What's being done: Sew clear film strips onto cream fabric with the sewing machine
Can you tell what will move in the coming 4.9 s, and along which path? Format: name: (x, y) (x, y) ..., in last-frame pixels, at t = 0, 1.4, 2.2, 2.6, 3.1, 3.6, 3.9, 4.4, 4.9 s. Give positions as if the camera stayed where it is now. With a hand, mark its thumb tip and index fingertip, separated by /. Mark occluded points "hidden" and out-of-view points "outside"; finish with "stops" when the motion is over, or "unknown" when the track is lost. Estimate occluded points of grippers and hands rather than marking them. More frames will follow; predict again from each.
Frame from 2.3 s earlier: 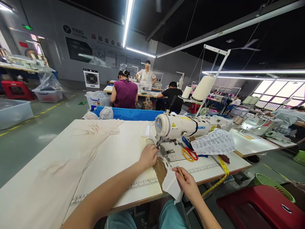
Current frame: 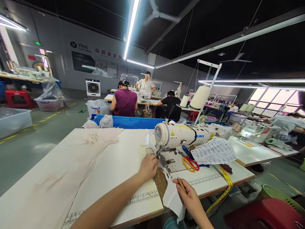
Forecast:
sheer cream fabric piece: (172, 196) (172, 196) (171, 195) (170, 192) (169, 187) (166, 184) (164, 182) (163, 181) (158, 176)
wooden-handled awl: (181, 183) (181, 185) (179, 184) (178, 182) (175, 178) (172, 174) (171, 174) (168, 165) (168, 165)
left hand: (154, 166)/(159, 164) (153, 164)/(158, 162) (158, 171)/(161, 166) (158, 168)/(162, 165) (158, 168)/(161, 166) (158, 168)/(160, 165) (157, 168)/(160, 164) (160, 166)/(158, 167) (158, 158)/(158, 160)
right hand: (176, 183)/(173, 184) (176, 183)/(173, 182) (176, 184)/(172, 182) (176, 181)/(171, 179) (175, 177)/(170, 175) (172, 175)/(167, 171) (172, 175)/(166, 171) (166, 163)/(161, 167) unknown

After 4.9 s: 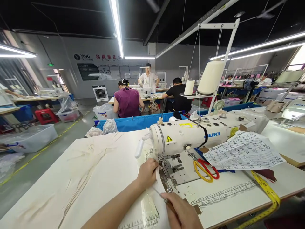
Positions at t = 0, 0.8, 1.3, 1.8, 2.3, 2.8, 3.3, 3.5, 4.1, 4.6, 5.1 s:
sheer cream fabric piece: (161, 191) (161, 184) (160, 184) (160, 183) (160, 182) (160, 182) (160, 182) (161, 184) (161, 181) (166, 208) (171, 204)
wooden-handled awl: (169, 181) (170, 179) (170, 179) (170, 179) (169, 178) (169, 178) (168, 178) (169, 176) (169, 175) (180, 210) (183, 209)
left hand: (159, 167)/(159, 169) (159, 165)/(159, 168) (159, 165)/(159, 169) (159, 166)/(159, 168) (158, 166)/(158, 168) (157, 166)/(157, 168) (156, 167)/(158, 168) (155, 169)/(158, 167) (154, 169)/(159, 168) (156, 174)/(163, 175) (159, 182)/(165, 174)

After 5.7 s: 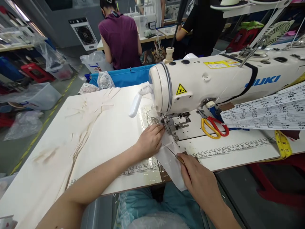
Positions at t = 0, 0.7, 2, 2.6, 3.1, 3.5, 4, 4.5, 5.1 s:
sheer cream fabric piece: (171, 159) (170, 155) (163, 145) (153, 126) (151, 124) (151, 122) (150, 120) (150, 119) (149, 114)
wooden-handled awl: (179, 158) (175, 153) (178, 154) (197, 152) (197, 153) (196, 153) (170, 153) (165, 146) (164, 148)
left hand: (161, 139)/(166, 129) (164, 142)/(168, 131) (166, 142)/(166, 133) (167, 144)/(166, 132) (168, 146)/(167, 135) (168, 144)/(167, 133) (164, 139)/(163, 133) (162, 137)/(162, 133) (154, 129)/(157, 124)
right hand: (183, 163)/(177, 155) (181, 155)/(174, 151) (175, 155)/(172, 154) (189, 153)/(188, 150) (190, 153)/(189, 151) (190, 154)/(195, 143) (167, 151)/(163, 146) (164, 147)/(163, 141) (167, 160)/(161, 150)

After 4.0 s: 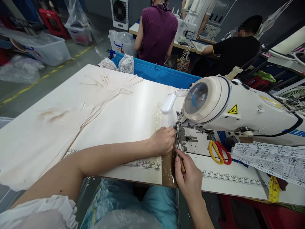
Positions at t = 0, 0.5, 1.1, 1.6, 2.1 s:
sheer cream fabric piece: (167, 122) (168, 120) (169, 116) stops
wooden-handled awl: (181, 161) (176, 152) (176, 153) hidden hidden
sheer cream fabric piece: hidden hidden hidden (59, 128) (96, 148)
left hand: (174, 144)/(172, 138) (173, 142)/(172, 138) (168, 132)/(171, 128) (58, 137)/(61, 135) (93, 152)/(99, 154)
right hand: (178, 158)/(175, 151) (177, 152)/(174, 146) (176, 166)/(172, 154) unknown

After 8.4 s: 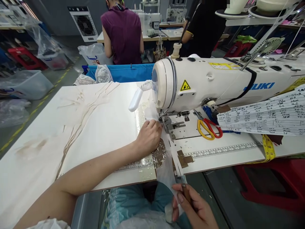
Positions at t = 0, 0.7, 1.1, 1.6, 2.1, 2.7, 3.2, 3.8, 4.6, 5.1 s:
wooden-handled awl: hidden (185, 183) (187, 182) (191, 180) (202, 175) (174, 140) (171, 138) (170, 137) (172, 140) (183, 161)
sheer cream fabric piece: (167, 170) (167, 162) (168, 157) (172, 156) (174, 172) (167, 143) (166, 141) (165, 139) (165, 139) (178, 167)
left hand: (159, 134)/(161, 128) (159, 134)/(160, 126) (160, 139)/(163, 129) (161, 139)/(164, 129) (158, 127)/(160, 128) (160, 125)/(158, 128) (161, 125)/(160, 127) (161, 124)/(160, 126) (163, 129)/(162, 129) (159, 133)/(164, 130)

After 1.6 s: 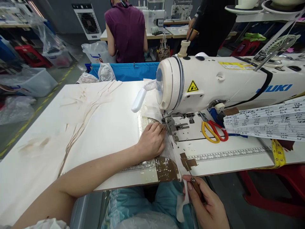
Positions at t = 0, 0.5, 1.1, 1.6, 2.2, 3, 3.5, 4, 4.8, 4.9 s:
wooden-handled awl: (195, 185) (209, 183) (178, 142) (174, 140) (173, 139) (175, 142) (186, 165) (200, 195) (189, 175) (188, 172)
sheer cream fabric piece: (174, 159) (177, 177) (170, 145) (169, 143) (168, 141) (168, 141) (181, 170) (180, 168) (174, 169) (174, 166)
left hand: (163, 140)/(167, 130) (161, 128)/(163, 129) (163, 126)/(161, 129) (164, 126)/(162, 128) (164, 125)/(163, 127) (166, 131)/(164, 130) (162, 134)/(167, 131) (159, 139)/(167, 133) (161, 132)/(166, 128) (160, 130)/(165, 128)
right hand: (188, 184)/(181, 176) (195, 188)/(183, 178) (181, 147)/(177, 139) (177, 145)/(172, 138) (176, 143)/(172, 136) (178, 146)/(176, 137) unknown

